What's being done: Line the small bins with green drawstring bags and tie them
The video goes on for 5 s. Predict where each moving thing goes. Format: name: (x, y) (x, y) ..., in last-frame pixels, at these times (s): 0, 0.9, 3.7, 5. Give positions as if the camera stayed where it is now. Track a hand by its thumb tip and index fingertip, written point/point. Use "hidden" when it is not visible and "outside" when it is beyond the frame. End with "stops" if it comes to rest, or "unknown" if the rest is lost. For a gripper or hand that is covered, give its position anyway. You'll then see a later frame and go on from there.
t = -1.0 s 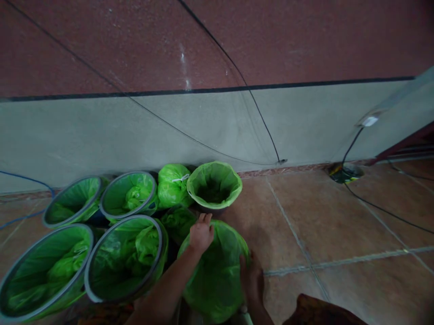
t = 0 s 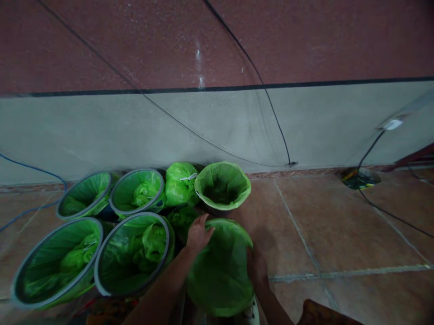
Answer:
left hand: (212, 228)/(208, 216) (197, 225)/(203, 225) (212, 232)/(210, 217) (207, 224)/(202, 214)
right hand: (247, 248)/(243, 246) (243, 245)/(240, 245) (237, 235)/(233, 233) unknown

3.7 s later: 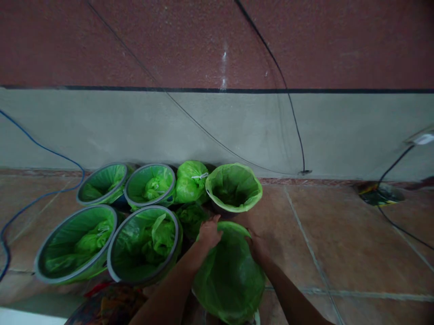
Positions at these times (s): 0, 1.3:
small bin lined with a green bag: (229, 272) (228, 260)
left hand: (221, 232)/(219, 217) (217, 223)/(212, 212)

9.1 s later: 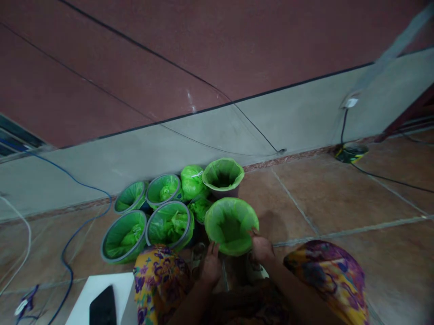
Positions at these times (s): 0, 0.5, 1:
left hand: (216, 262)/(218, 244) (221, 249)/(225, 247) unknown

